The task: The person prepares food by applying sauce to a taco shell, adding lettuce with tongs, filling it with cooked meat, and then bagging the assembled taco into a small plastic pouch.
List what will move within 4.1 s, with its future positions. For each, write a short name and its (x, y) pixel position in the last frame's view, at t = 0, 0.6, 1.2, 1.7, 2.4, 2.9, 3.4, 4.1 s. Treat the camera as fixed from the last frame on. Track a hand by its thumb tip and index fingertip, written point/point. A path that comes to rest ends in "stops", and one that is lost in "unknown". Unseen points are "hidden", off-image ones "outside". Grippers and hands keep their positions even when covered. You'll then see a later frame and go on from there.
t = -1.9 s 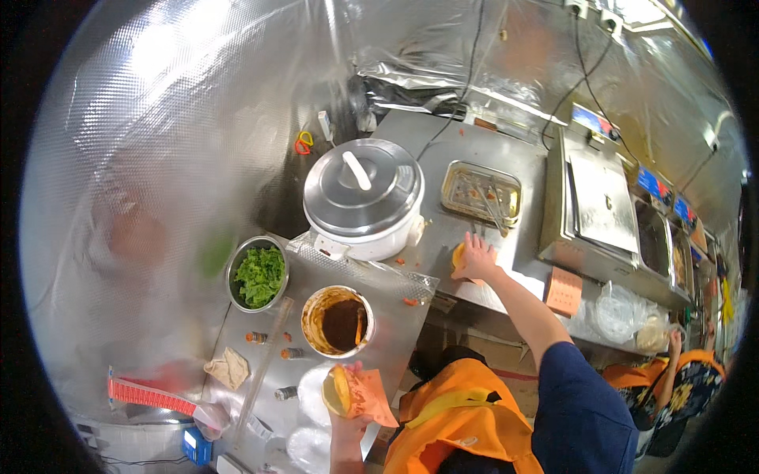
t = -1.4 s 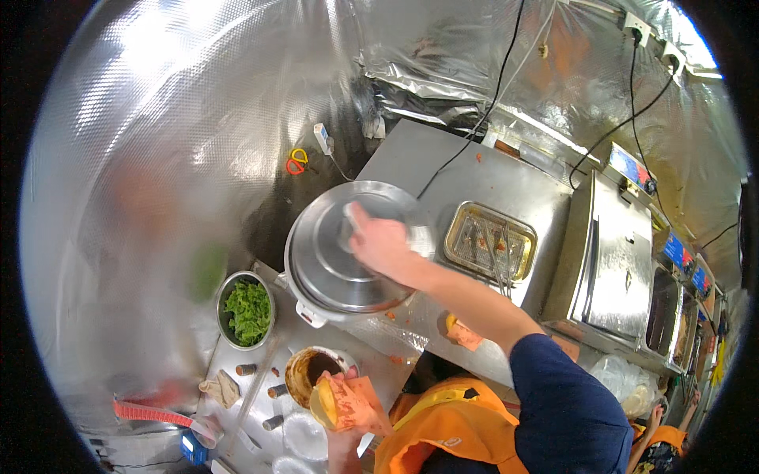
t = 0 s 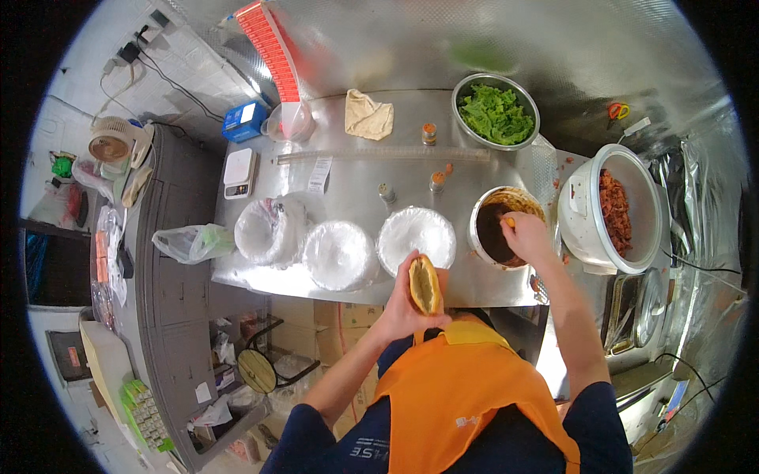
taco shell in orange paper sleeve: (425, 287) (481, 240) (497, 237) (471, 227) (470, 237) (480, 233) (464, 229) (472, 221)
orange-handled sauce brush: (509, 222) (566, 235) (535, 248) (549, 232) (557, 230) (517, 241) (529, 227) (513, 225)
left hand: (449, 323)/(418, 254) (492, 273)/(476, 210) (501, 262)/(490, 204) (494, 265)/(469, 202) (487, 268)/(466, 212) (494, 261)/(479, 204) (481, 266)/(459, 202) (482, 249)/(469, 190)
right hand: (502, 222)/(506, 222) (599, 243)/(586, 236) (545, 245)/(541, 241) (565, 230)/(562, 232) (587, 227)/(572, 227) (535, 240)/(534, 241) (543, 221)/(542, 227) (540, 219)/(535, 224)

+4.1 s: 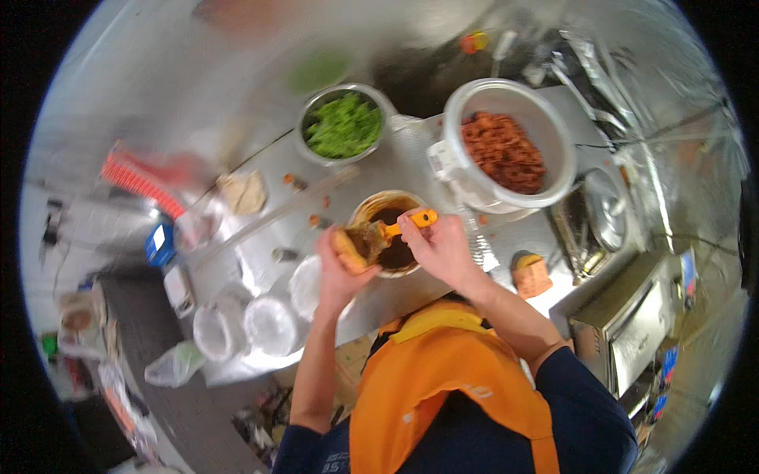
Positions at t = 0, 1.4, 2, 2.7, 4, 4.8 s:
taco shell in orange paper sleeve: (351, 250) (327, 284) (329, 282) (327, 224) (332, 219) (310, 216)
metal tongs: (570, 243) (367, 129) (360, 130) (380, 124) (358, 113) (353, 201)
left hand: (376, 268)/(332, 226) (361, 309)/(314, 262) (364, 297)/(314, 264) (358, 236)/(304, 217) (362, 230)/(308, 212) (342, 232)/(280, 200)
right hand: (398, 221)/(401, 225) (386, 144)/(403, 152) (388, 145)/(396, 152) (408, 141)/(416, 146) (400, 122)/(400, 127) (440, 197)/(441, 197)

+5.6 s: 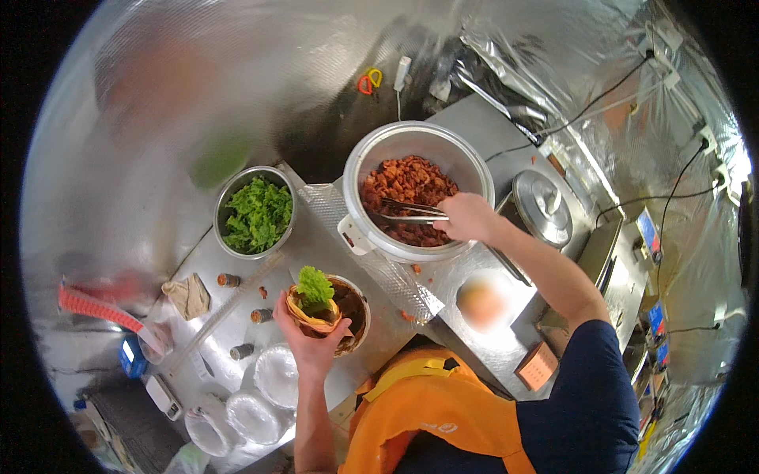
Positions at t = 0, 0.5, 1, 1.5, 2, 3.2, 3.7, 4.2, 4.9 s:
taco shell in orange paper sleeve: (313, 310) (334, 281) (378, 188) (409, 177) (415, 175) (340, 194) (343, 216) (378, 179) (380, 178)
metal tongs: (417, 213) (421, 217) (480, 161) (474, 200) (491, 183) (457, 194) (442, 188) (457, 187) (464, 202)
lettuce leaf: (314, 288) (335, 257) (399, 163) (440, 159) (437, 160) (353, 178) (351, 196) (395, 170) (391, 155)
portion of cooked meat: hidden hidden (431, 115) (422, 161) (420, 177) (338, 193) (340, 213) (378, 170) (381, 174)
left hand: (347, 323)/(283, 292) (366, 298)/(308, 260) (399, 212)/(342, 156) (428, 205)/(383, 145) (429, 197)/(400, 148) (361, 216)/(326, 165) (372, 232)/(320, 186) (399, 202)/(355, 147) (403, 198)/(360, 148)
right hand: (438, 227)/(452, 220) (449, 228)/(458, 223) (521, 205)/(517, 203) (511, 230)/(520, 224) (521, 218)/(527, 209) (487, 215)/(492, 209) (471, 207)/(477, 208) (497, 223)/(494, 217) (501, 242)/(499, 224)

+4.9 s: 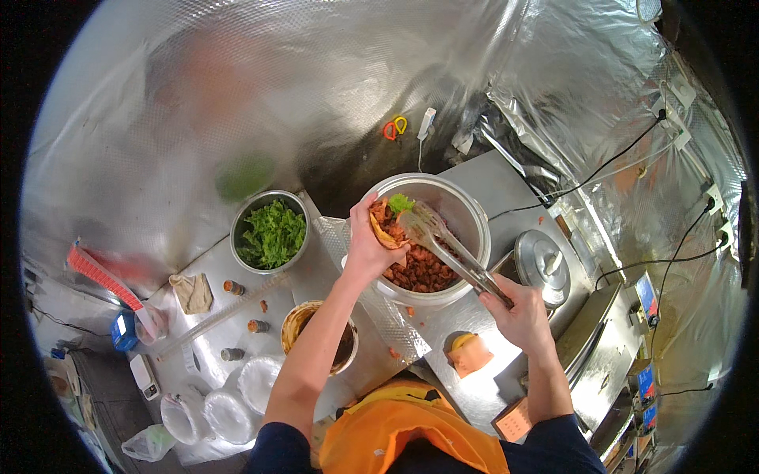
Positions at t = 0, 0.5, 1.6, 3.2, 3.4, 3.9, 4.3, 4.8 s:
taco shell in orange paper sleeve: (387, 224) (388, 231) (256, 377) (267, 387) (267, 387) (267, 387) hidden hidden
metal tongs: (457, 256) (431, 252) (275, 372) (255, 453) outside outside outside outside
lettuce leaf: (401, 204) (412, 214) (261, 366) hidden hidden hidden hidden hidden
portion of cooked meat: (389, 220) (389, 227) (255, 375) hidden hidden hidden hidden hidden
left hand: (405, 245)/(374, 193) (407, 248)/(379, 206) (284, 380)/(233, 366) outside outside outside unknown
right hand: (485, 297)/(486, 280) (460, 290)/(464, 277) (321, 389)/(301, 365) (288, 461)/(280, 450) outside outside outside outside

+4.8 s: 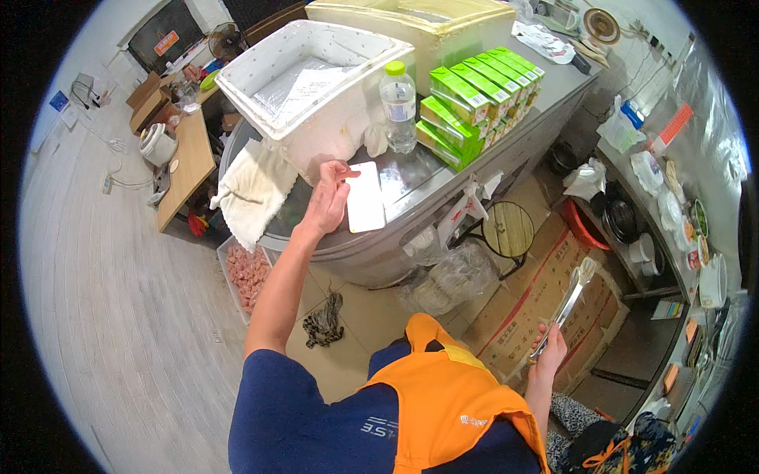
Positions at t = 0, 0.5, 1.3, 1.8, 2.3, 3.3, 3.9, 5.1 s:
metal tongs: (566, 306) (552, 351) (553, 312) (553, 327) (547, 333) (631, 277) (632, 282) (672, 194)
left hand: (346, 186)/(344, 171) (345, 181)/(348, 169) (358, 231)/(361, 209) (360, 229)/(358, 209) (334, 228)/(331, 209) (344, 191)/(331, 177) (318, 213)/(309, 217) (623, 116)/(623, 118)
right hand: (557, 324)/(546, 326) (537, 369)/(528, 368) (539, 332)/(529, 332) (540, 344)/(532, 343) (532, 349)/(524, 349) (626, 291)/(618, 294) (628, 294)/(621, 297) (669, 194)/(667, 198)

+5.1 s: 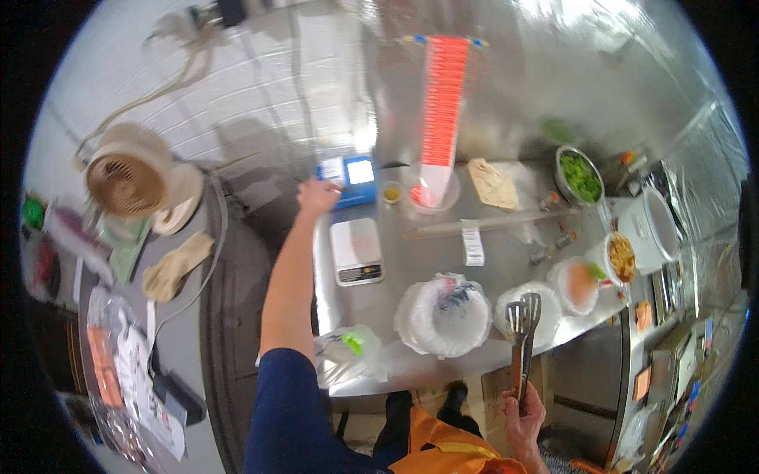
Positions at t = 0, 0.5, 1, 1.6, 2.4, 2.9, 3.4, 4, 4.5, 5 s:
metal tongs: (522, 350) (535, 286) (559, 261) (542, 273) (552, 282) (550, 284) (548, 283) (565, 294) (649, 311) (670, 330)
white paper receipt: (333, 171) (333, 171) (325, 210) (358, 194) (456, 250) (459, 253) (459, 254) (467, 254) (467, 254) hidden
left hand: (334, 195)/(338, 190) (286, 264)/(277, 262) (307, 218)/(306, 219) (335, 212)/(329, 201) (415, 250)/(418, 246) (437, 257)/(440, 248) (436, 260)/(440, 246) (437, 260)/(453, 255) (573, 319)/(574, 314) (636, 320)/(644, 299)
right hand: (511, 394)/(512, 385) (538, 328)/(538, 313) (559, 302)/(556, 292) (541, 314)/(539, 305) (547, 326)/(546, 315) (547, 326)/(544, 318) (544, 326)/(543, 317) (558, 339)/(560, 326) (637, 336)/(639, 328) (661, 345)/(663, 343)

